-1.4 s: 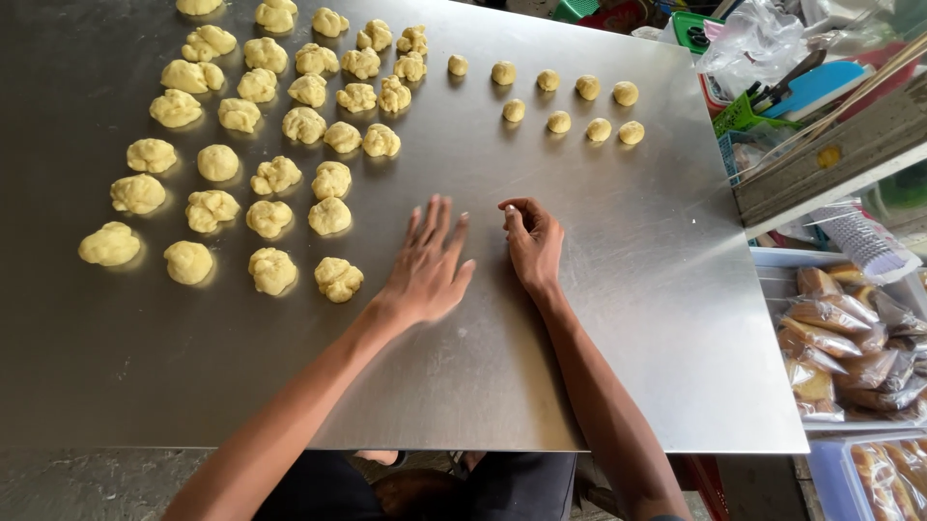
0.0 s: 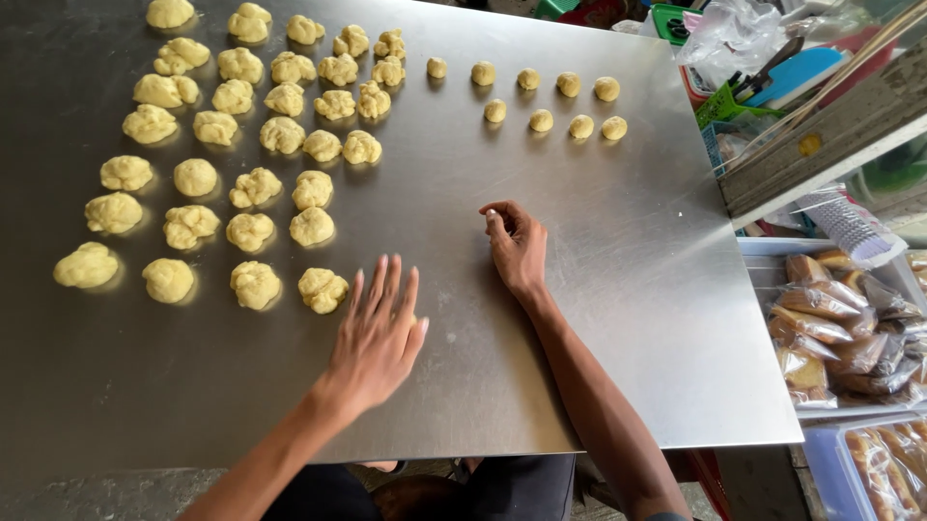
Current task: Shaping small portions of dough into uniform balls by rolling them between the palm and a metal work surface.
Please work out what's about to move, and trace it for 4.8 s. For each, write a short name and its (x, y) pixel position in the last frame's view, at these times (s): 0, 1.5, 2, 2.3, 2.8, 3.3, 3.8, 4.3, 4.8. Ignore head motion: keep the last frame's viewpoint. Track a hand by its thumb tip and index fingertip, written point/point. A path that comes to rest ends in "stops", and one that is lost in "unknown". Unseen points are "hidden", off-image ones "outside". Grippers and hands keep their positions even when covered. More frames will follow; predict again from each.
left hand: (422, 323)/(413, 271) (431, 353)/(420, 299) (508, 319)/(509, 269) (448, 343)/(440, 288) (516, 318)/(506, 272) (431, 290)/(418, 249) (456, 361)/(455, 307) (499, 311)/(499, 269) (417, 281)/(402, 244)

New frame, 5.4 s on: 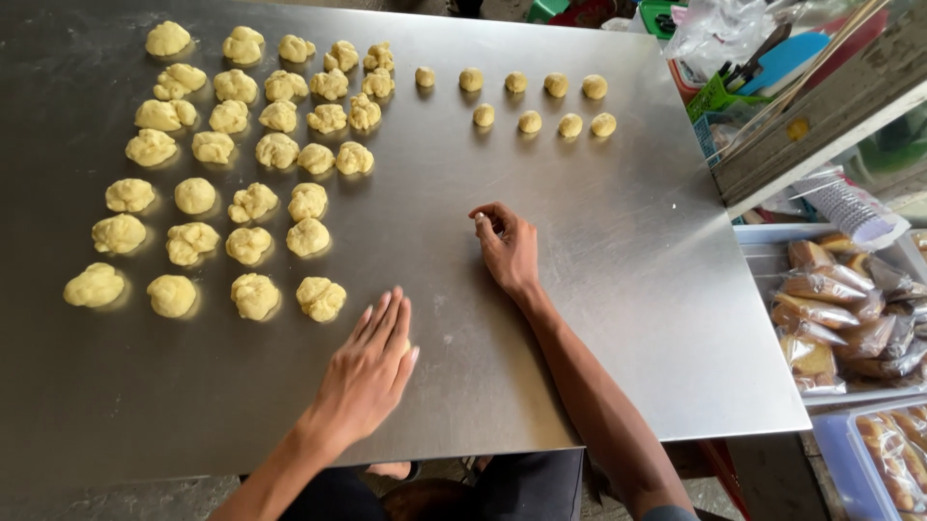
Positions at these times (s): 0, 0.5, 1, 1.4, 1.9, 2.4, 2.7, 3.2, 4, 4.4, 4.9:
left hand: (415, 350)/(407, 300) (450, 376)/(457, 331) (497, 299)/(493, 272) (428, 346)/(426, 296) (473, 375)/(482, 329) (504, 314)/(493, 285) (451, 381)/(455, 329) (500, 300)/(490, 273) (486, 321)/(483, 277) (420, 304)/(407, 261) (445, 363)/(443, 316)

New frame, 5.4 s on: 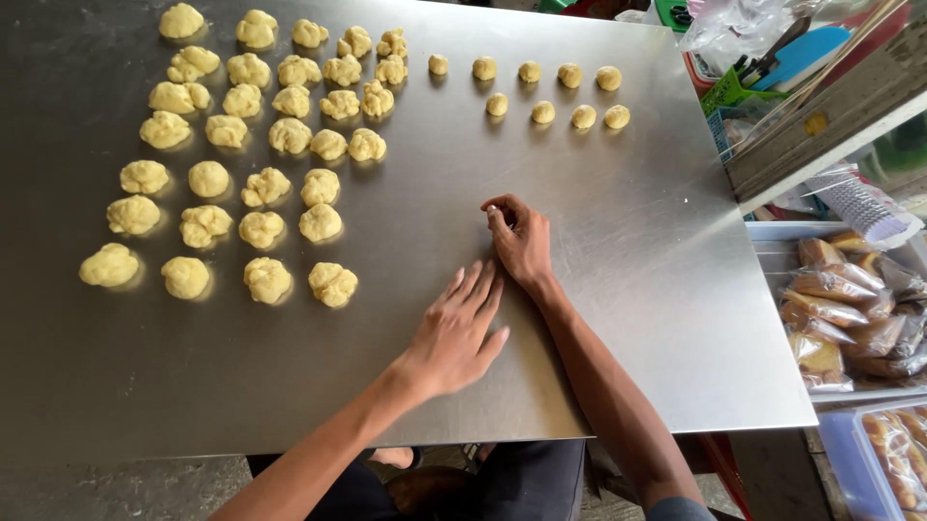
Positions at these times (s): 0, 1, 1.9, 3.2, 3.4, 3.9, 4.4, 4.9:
left hand: (506, 331)/(501, 281) (435, 345)/(442, 299) (464, 275)/(467, 242) (443, 304)/(437, 268) (488, 266)/(487, 235) (439, 299)/(435, 262) (480, 346)/(483, 307) (507, 295)/(500, 272)

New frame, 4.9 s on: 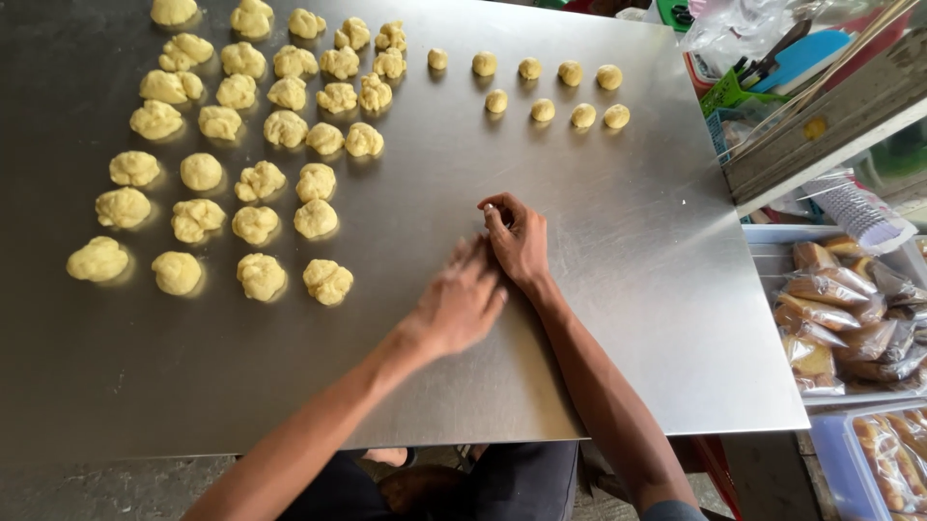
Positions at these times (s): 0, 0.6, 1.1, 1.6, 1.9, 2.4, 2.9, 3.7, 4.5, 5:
left hand: (504, 296)/(497, 272) (485, 274)/(485, 242) (449, 292)/(451, 254) (471, 345)/(485, 295) (455, 275)/(461, 240) (443, 320)/(438, 271) (480, 331)/(490, 288) (440, 332)/(439, 279) (437, 317)/(441, 271) (470, 330)/(481, 289)

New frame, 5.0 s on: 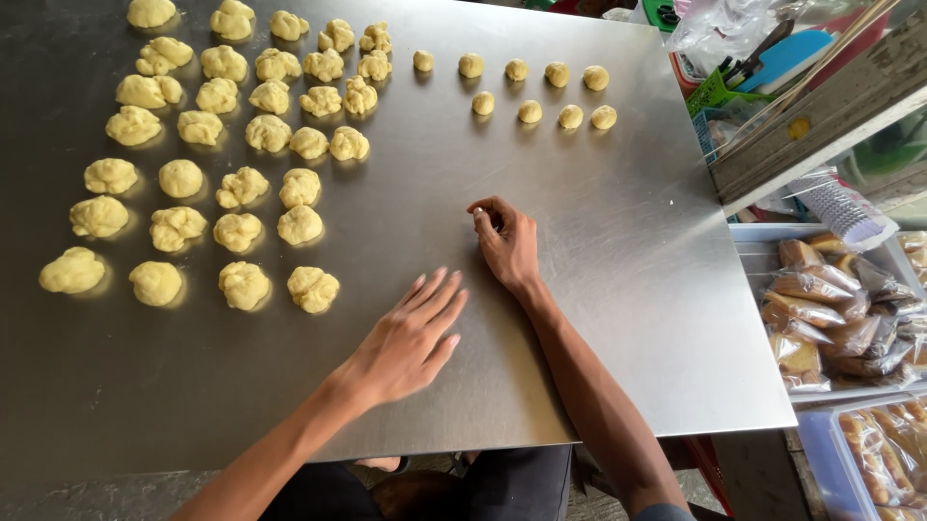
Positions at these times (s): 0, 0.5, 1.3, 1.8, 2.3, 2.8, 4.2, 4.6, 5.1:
small smooth yellow dough ball: hidden hidden hidden hidden (421, 322) (424, 271) (431, 103) stops
left hand: (457, 337)/(468, 294) (461, 292)/(480, 265) (466, 329)/(486, 295) (485, 288)/(495, 277) (421, 329)/(436, 308) (421, 254)/(435, 251) (425, 119)/(432, 97) (442, 130)/(435, 90) (444, 132)/(442, 94)

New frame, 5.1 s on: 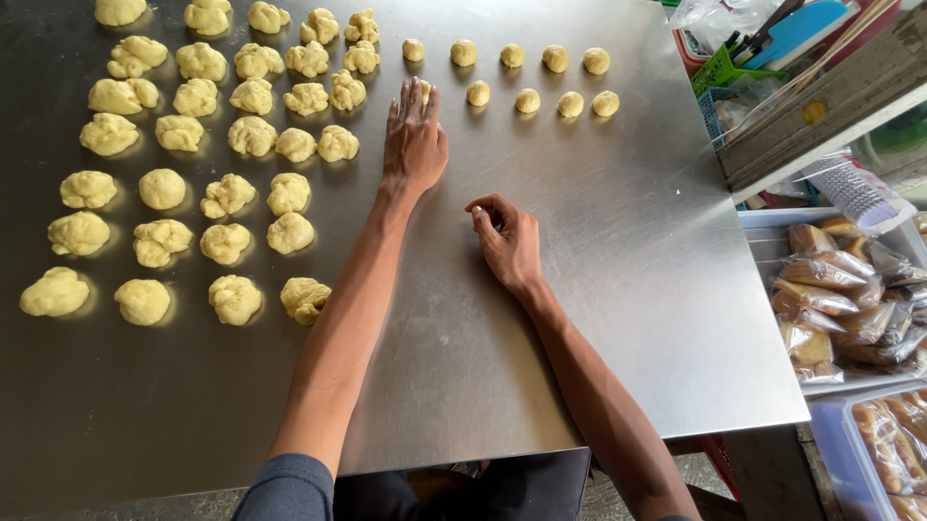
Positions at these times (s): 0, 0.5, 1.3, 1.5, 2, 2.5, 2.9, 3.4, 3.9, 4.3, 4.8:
rough yellow dough lump: (338, 143) (338, 143) (333, 152) (348, 152) (439, 200) (437, 207) (424, 204) (432, 202) (428, 207) (437, 206) (429, 209)
left hand: (436, 127)/(433, 87) (471, 250)/(480, 232) (459, 286)/(454, 285) (448, 277)/(437, 297) (405, 221)/(412, 202) (430, 214)/(422, 197) (420, 205)/(420, 197) (421, 204)/(417, 190) (428, 209)/(415, 196) (435, 211)/(433, 198) (416, 200)/(415, 193)
right hand: (479, 212)/(467, 218) (488, 207)/(480, 197) (312, 188)/(312, 153) (341, 166)/(342, 149) (430, 205)/(430, 206) (442, 207)/(455, 195) (414, 225)/(423, 203) (432, 222)/(450, 193) (407, 233)/(415, 214) (428, 224)/(425, 220) (426, 228)/(430, 211)

